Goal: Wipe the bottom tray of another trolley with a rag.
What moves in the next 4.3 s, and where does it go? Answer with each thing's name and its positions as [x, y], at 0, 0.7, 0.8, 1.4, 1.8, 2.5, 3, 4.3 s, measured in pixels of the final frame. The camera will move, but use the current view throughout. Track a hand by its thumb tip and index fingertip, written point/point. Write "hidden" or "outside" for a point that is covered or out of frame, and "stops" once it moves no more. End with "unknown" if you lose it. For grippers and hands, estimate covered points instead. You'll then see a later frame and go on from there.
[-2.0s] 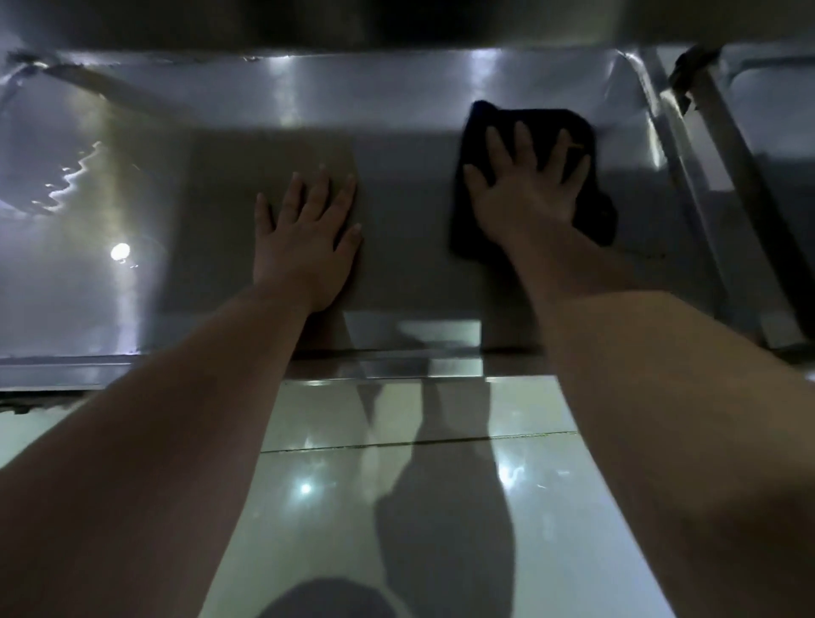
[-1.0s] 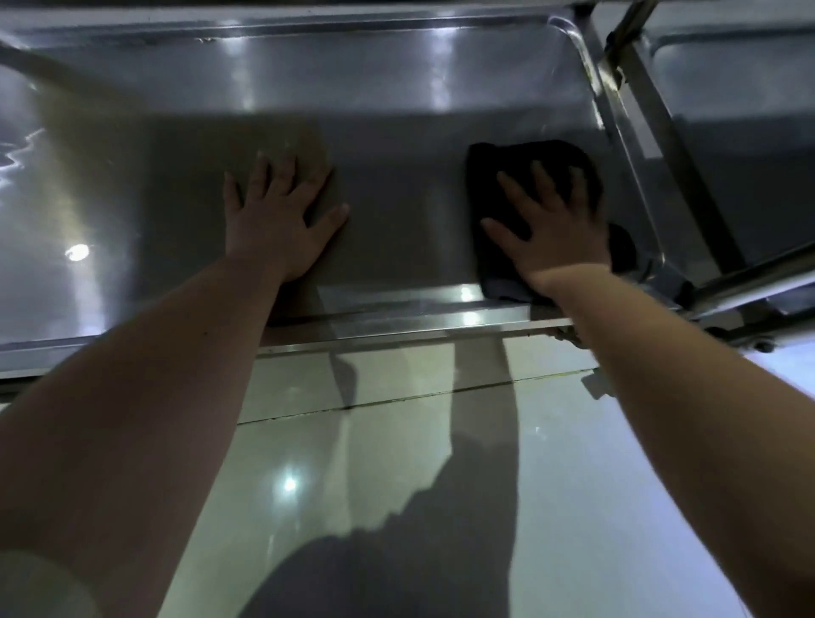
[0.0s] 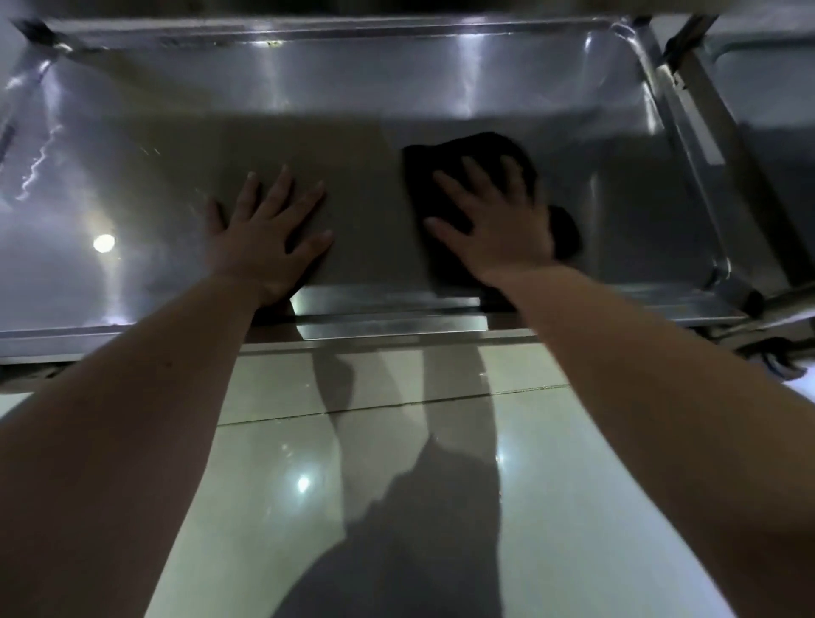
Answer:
black rag with a hanging loop: [483, 212] [417, 223] [514, 202] [380, 188] [479, 166] [411, 154] [453, 146] [578, 195]
left hand: [325, 232]/[318, 183] [318, 228]/[311, 181] [322, 228]/[312, 180] [321, 225]/[304, 173] [324, 231]/[310, 177] [317, 230]/[304, 178] [328, 231]/[314, 176] [335, 236]/[319, 182]
right hand: [433, 221]/[444, 175] [370, 235]/[384, 184] [461, 201]/[489, 158] [324, 200]/[332, 153] [418, 164]/[439, 125] [354, 160]/[370, 120] [401, 142]/[416, 106] [530, 198]/[547, 159]

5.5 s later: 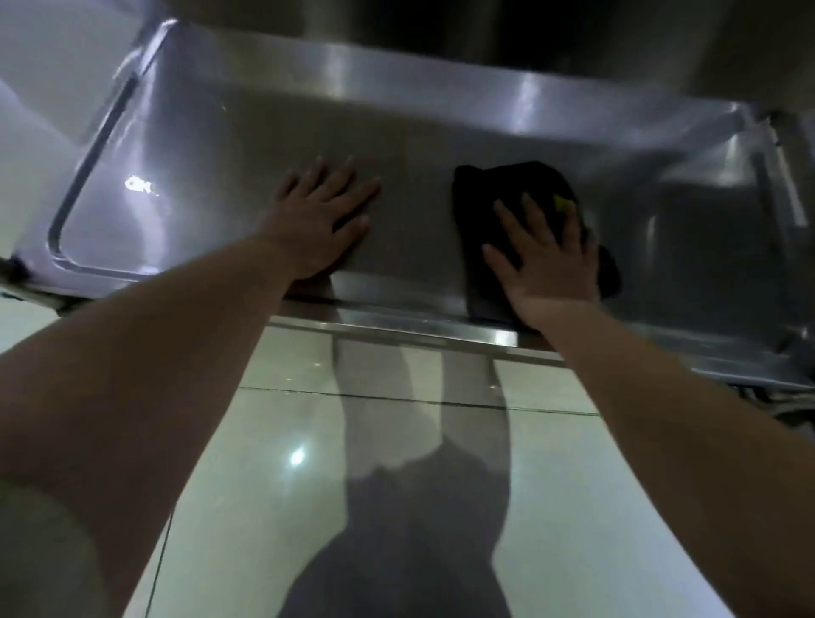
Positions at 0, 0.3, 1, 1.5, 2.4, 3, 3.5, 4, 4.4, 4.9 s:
black rag with a hanging loop: [528, 242] [633, 248] [541, 227] [339, 227] [318, 231] [177, 206] [217, 213] [297, 225] [149, 211] [160, 177]
left hand: [364, 218]/[372, 177] [270, 215]/[273, 171] [271, 217]/[273, 172] [253, 216]/[256, 173] [305, 217]/[294, 156] [230, 215]/[220, 167] [270, 224]/[260, 173] [356, 244]/[352, 193] [206, 221]/[195, 172] [213, 181]/[201, 135]
right hand: [486, 249]/[501, 205] [578, 232]/[614, 203] [498, 220]/[530, 188] [289, 239]/[306, 194] [378, 209]/[396, 169] [370, 244]/[391, 199] [373, 246]/[394, 201] [374, 248]/[392, 206] [363, 249]/[383, 203] [358, 238]/[375, 190]

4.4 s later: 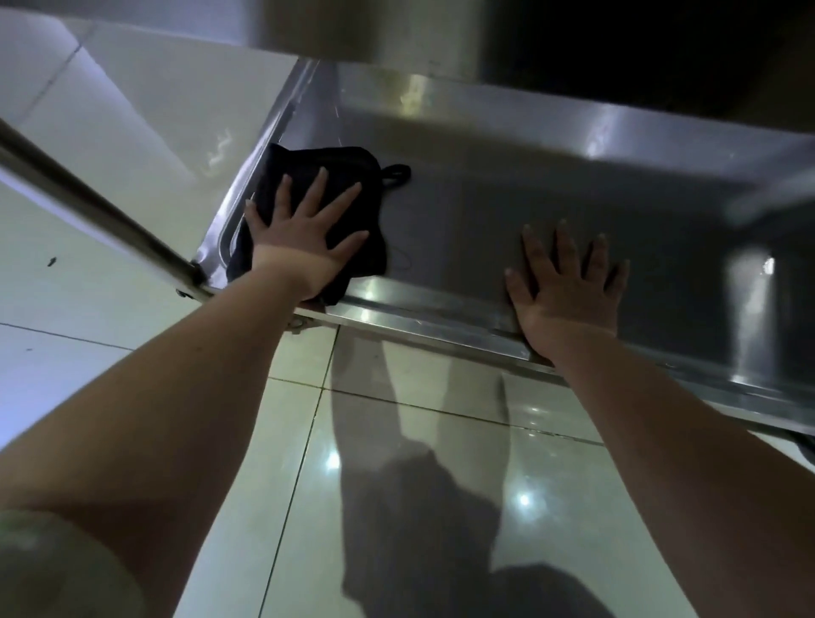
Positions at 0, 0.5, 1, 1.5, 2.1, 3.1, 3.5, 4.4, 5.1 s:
black rag with a hanging loop: [313, 220] [320, 189] [474, 168] [324, 170] [542, 182] [511, 195] [525, 210] [544, 299] [718, 319]
left hand: [362, 233]/[353, 186] [367, 195]/[358, 152] [522, 184]/[516, 142] [372, 177]/[366, 138] [602, 195]/[602, 153] [573, 205]/[561, 158] [568, 234]/[573, 186] [616, 331]/[605, 271] [656, 312]/[681, 285]
right hand: [510, 271]/[531, 226] [507, 260]/[525, 213] [510, 262]/[529, 216] [527, 268]/[544, 215] [558, 283]/[576, 235] [614, 313]/[650, 253] [665, 286]/[686, 251] [706, 324]/[697, 277] [743, 341]/[743, 333]

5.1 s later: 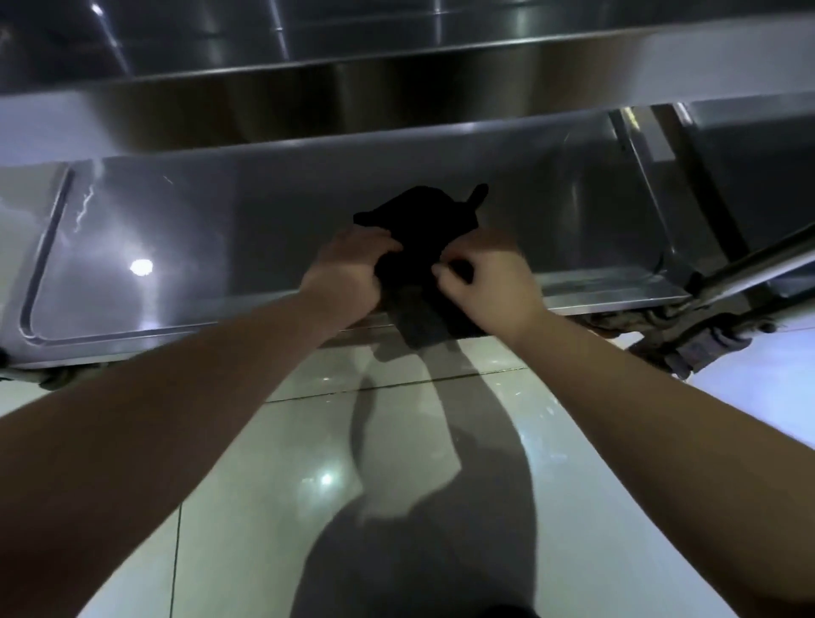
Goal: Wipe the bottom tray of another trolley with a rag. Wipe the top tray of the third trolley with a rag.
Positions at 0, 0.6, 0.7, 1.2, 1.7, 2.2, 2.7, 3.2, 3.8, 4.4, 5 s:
black rag with a hanging loop: [423, 257] [368, 277] [329, 300] hidden hidden hidden hidden hidden hidden hidden hidden
left hand: [378, 266]/[399, 239] [316, 304]/[332, 276] [271, 302]/[286, 286] unknown
right hand: [433, 269]/[444, 262] [415, 290]/[413, 268] [372, 296]/[364, 275] unknown

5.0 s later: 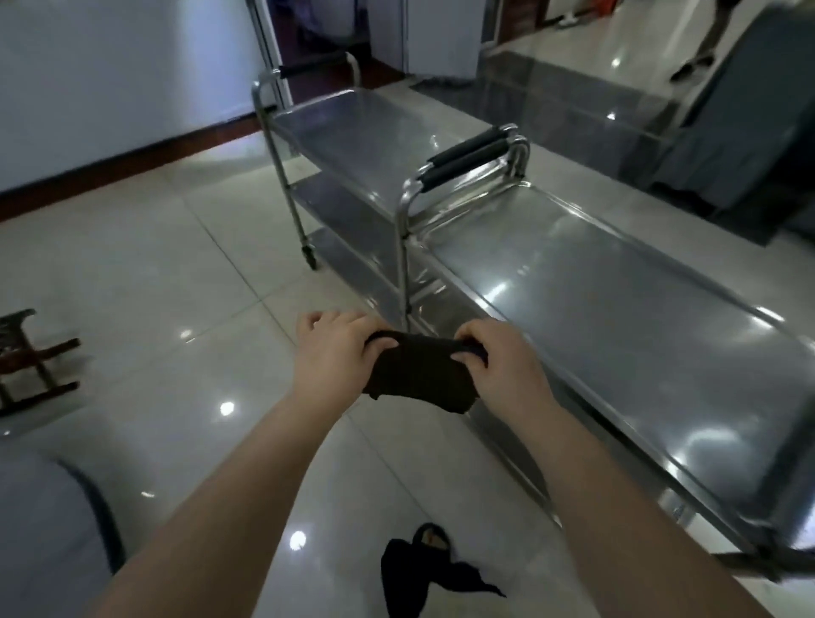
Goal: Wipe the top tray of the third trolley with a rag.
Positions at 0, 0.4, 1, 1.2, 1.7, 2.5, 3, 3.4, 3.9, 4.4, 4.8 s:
black rag with a hanging loop: [422, 370] [451, 330] [459, 381] [491, 406] [558, 432] [549, 416] [649, 515] [553, 419] [649, 507] [624, 480] [584, 453]
left hand: [392, 328]/[392, 329] [431, 311]/[435, 311] [453, 364]/[455, 365] [493, 382]/[495, 382] [524, 386]/[535, 371] [523, 389]/[534, 374] [530, 401]/[539, 379] [529, 398]/[538, 378] [535, 408]/[543, 385] stops
right hand: [456, 351]/[454, 346] [476, 340]/[477, 332] [472, 396]/[472, 390] [514, 417]/[517, 416] [545, 434]/[551, 425] [536, 393]/[553, 383] [639, 484]/[664, 483] [539, 398]/[552, 385] [642, 474]/[668, 478] [614, 455]/[635, 447] [571, 426]/[593, 421]

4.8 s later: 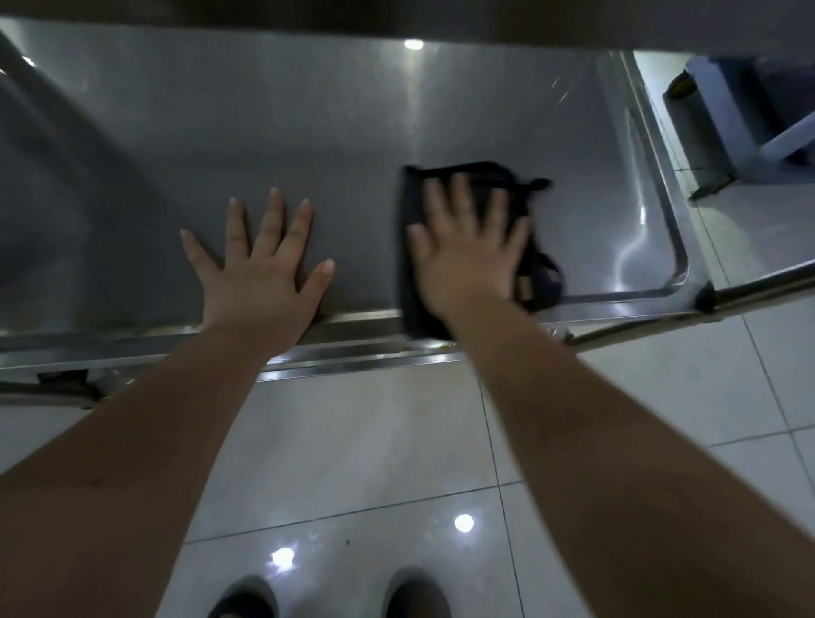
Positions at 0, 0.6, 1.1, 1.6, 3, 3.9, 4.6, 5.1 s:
black rag with a hanging loop: [474, 248] [505, 248] [381, 256] [202, 244] [203, 249] [189, 266] [61, 259] outside
left hand: [326, 258]/[302, 200] [309, 252]/[299, 199] [86, 246]/[95, 193] [79, 242]/[85, 193] [74, 241]/[80, 189] [132, 209]/[127, 151] [119, 243]/[112, 184] [19, 257]/[9, 195]
right hand: [419, 225]/[438, 179] [453, 218]/[479, 178] [325, 234]/[343, 187] [131, 236]/[136, 183] [117, 245]/[136, 191] [224, 215]/[232, 164] [221, 253]/[234, 201] [214, 252]/[229, 200]

